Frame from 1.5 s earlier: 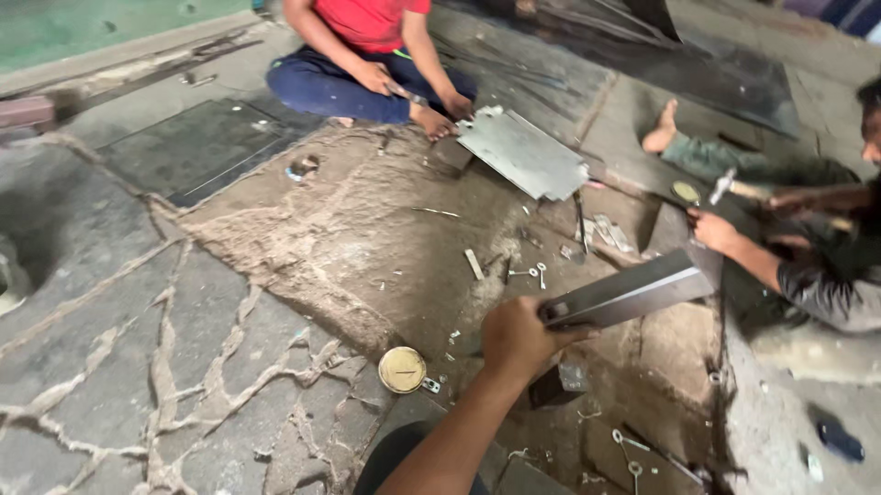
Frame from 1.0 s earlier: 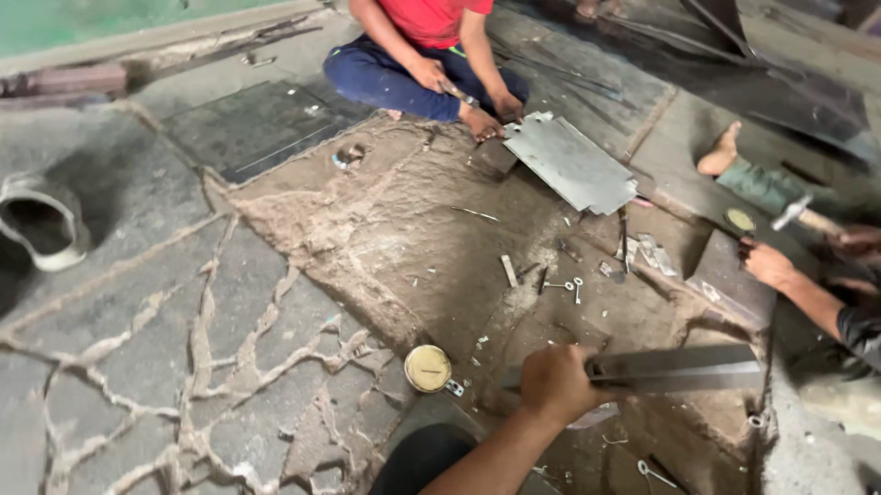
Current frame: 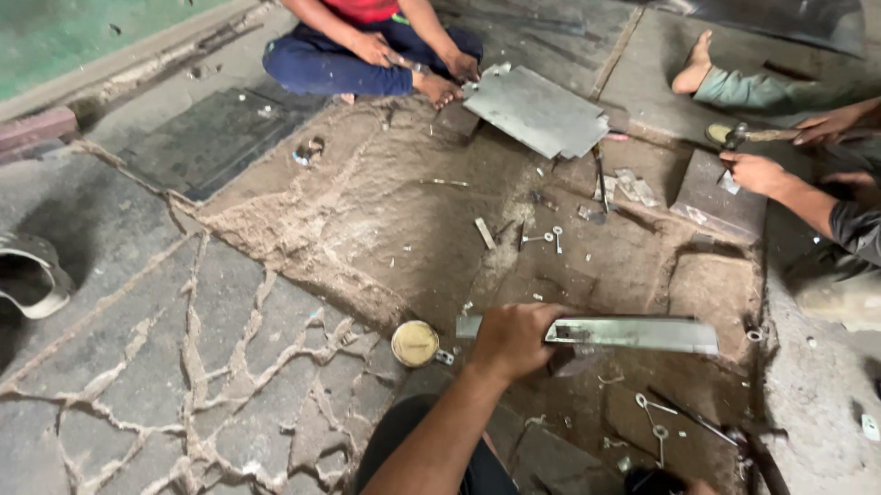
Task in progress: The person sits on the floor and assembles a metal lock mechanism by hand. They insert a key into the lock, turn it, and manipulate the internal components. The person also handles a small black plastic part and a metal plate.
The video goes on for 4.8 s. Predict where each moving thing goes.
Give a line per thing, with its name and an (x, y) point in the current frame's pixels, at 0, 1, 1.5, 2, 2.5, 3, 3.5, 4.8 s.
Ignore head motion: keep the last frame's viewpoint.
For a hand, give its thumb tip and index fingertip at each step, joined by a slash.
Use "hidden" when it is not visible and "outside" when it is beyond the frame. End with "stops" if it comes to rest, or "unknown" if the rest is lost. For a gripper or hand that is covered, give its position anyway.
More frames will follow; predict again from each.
folded sheet-metal tray with lock slots: (592, 331) (646, 450) (651, 461) (649, 454) (628, 424) (623, 430) (636, 418) (613, 448)
small black lock body: (651, 483) (692, 430) (680, 447) hidden hidden hidden (649, 422) hidden
left hand: (570, 340)/(570, 316) (651, 423)/(687, 415) (658, 445)/(691, 440) (644, 428)/(652, 426) (616, 410)/(629, 394) (618, 412)/(626, 394) (615, 403)/(633, 395) (575, 439)/(599, 406)
right hand: (758, 396)/(766, 375) (711, 444)/(720, 418) (674, 456)/(680, 424) (670, 446)/(661, 428) (641, 419)/(627, 402) (647, 411)/(622, 423) (631, 469)/(637, 400) (620, 469)/(614, 429)

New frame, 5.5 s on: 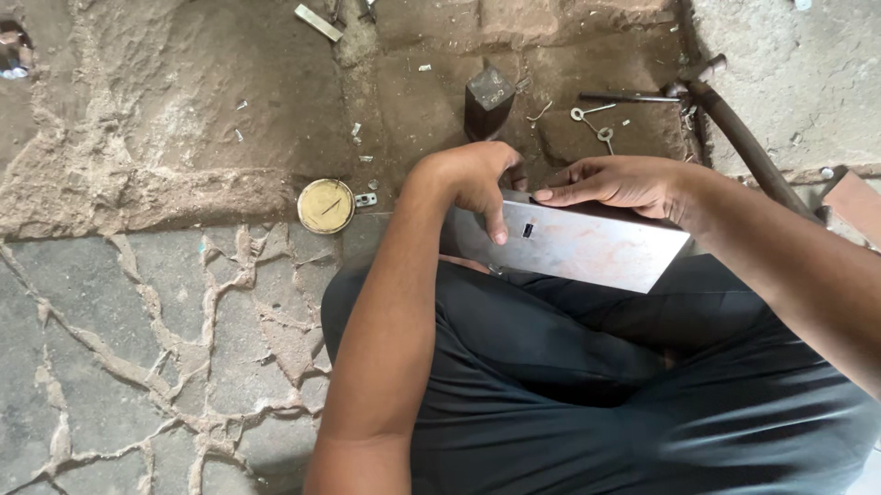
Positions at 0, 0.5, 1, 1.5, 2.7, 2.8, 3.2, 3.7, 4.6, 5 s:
folded sheet-metal tray with lock slots: (557, 245) (555, 243) (552, 249) (552, 254) (609, 150) (624, 129) (593, 79) (511, 9) (496, 48) (535, 62)
small black lock body: hidden hidden hidden hidden (609, 158) (611, 138) (571, 90) (562, 80) (542, 58) (519, 93)
left hand: (493, 239)/(515, 192) (490, 245)/(511, 197) (488, 251)/(498, 198) (483, 246)/(503, 204) (575, 176)/(593, 152) (553, 163)/(581, 120) (525, 131)/(502, 61) (515, 131)/(488, 46) (535, 144)/(532, 119) (450, 99)/(483, 74)
right hand: (539, 202)/(540, 212) (539, 206)/(532, 221) (539, 211)/(531, 219) (554, 250)/(530, 225) (649, 183)/(617, 163) (669, 154)/(616, 133) (633, 121)/(570, 84) (595, 142)/(593, 57) (595, 138)/(561, 79) (551, 127)/(509, 96)

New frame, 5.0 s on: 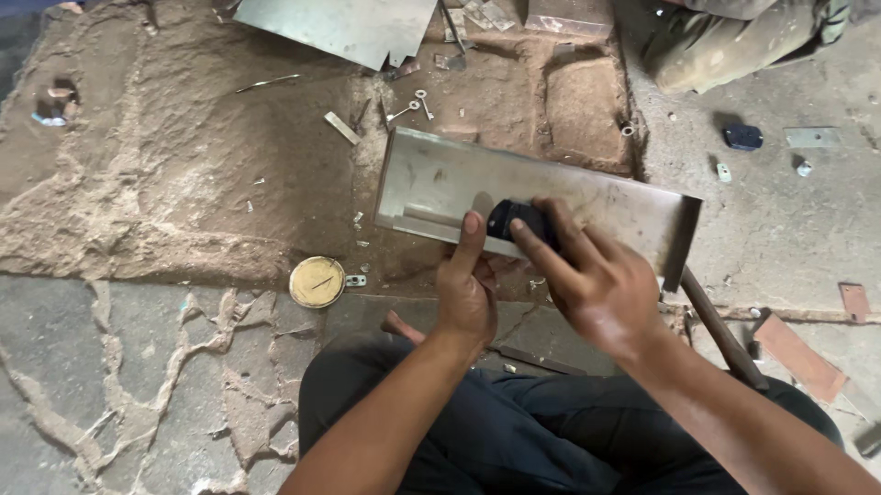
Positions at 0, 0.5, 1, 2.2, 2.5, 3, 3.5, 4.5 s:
folded sheet-metal tray with lock slots: (537, 203) (539, 199) (521, 186) (384, 143) (426, 142) (449, 147) (438, 142) (468, 152)
small black lock body: (523, 223) (519, 217) (502, 208) (377, 161) (412, 158) (442, 157) (448, 154) (473, 173)
left hand: (476, 220)/(497, 206) (517, 224)/(513, 208) (492, 226)/(487, 207) (342, 155)/(348, 153) (379, 152)/(374, 148) (421, 146)/(421, 142) (424, 140)/(421, 135) (472, 157)/(454, 154)
right hand: (545, 251)/(517, 224) (534, 250)/(520, 220) (519, 231)/(507, 216) (508, 274)/(530, 201) (481, 260)/(493, 231) (481, 261)/(490, 244) (355, 276)/(360, 264) (545, 323)/(540, 315)

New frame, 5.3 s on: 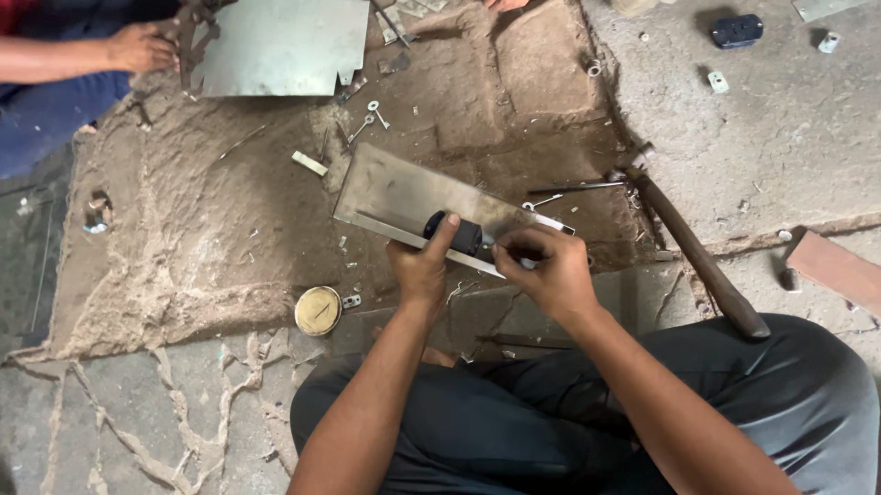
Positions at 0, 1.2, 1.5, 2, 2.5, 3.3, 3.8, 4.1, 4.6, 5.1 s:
folded sheet-metal tray with lock slots: (454, 213) (456, 214) (456, 214) (447, 223) (469, 232) (474, 235) (485, 227) (487, 231) (497, 236) (457, 218)
small black lock body: (454, 234) (465, 235) (464, 236) (454, 237) (480, 250) (488, 232) (495, 228) (499, 225) (507, 221) (467, 240)
thin marking stick: (487, 246) (492, 252) (490, 253) (539, 220) (511, 229) hidden hidden hidden hidden (574, 175)
left hand: (456, 220)/(436, 211) (466, 223)/(452, 218) (466, 224)/(453, 219) (450, 223)/(438, 211) (486, 236)/(473, 232) (507, 257)/(497, 241) (498, 243)/(489, 239) (503, 246)/(494, 244) (519, 255)/(515, 244) (480, 235)/(469, 225)
right hand: (501, 253)/(505, 246) (497, 257)/(501, 248) (498, 257)/(502, 250) (555, 225)/(563, 224) (519, 245)/(525, 240) (490, 261)/(489, 242) (489, 244)/(501, 239) (492, 247)/(503, 244) (500, 253)/(509, 247) (597, 183)/(598, 209)

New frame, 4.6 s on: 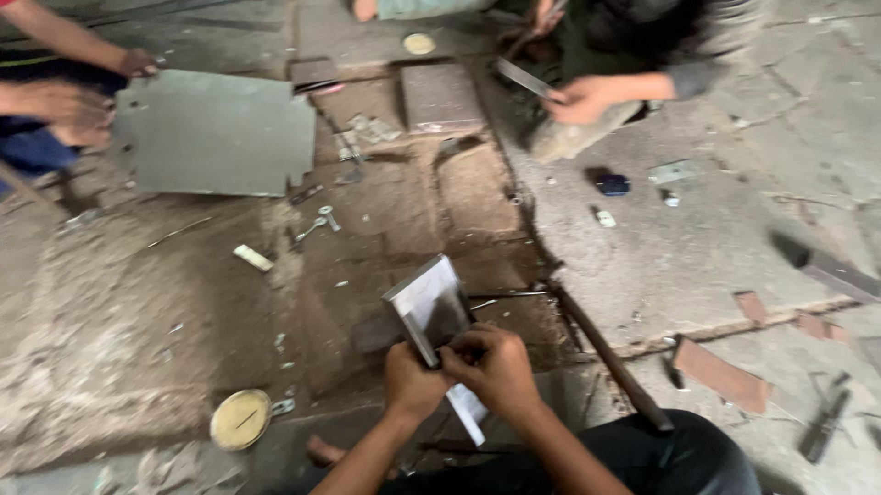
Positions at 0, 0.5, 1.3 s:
folded sheet-metal tray with lock slots: (440, 341) (409, 322) (313, 275)
small black lock body: (449, 327) (418, 343) (308, 287)
left hand: (461, 358)/(456, 348) (430, 338)/(419, 329) (289, 275)/(289, 270)
right hand: (445, 356)/(453, 350) (527, 294)/(530, 315) (289, 393)/(298, 383)

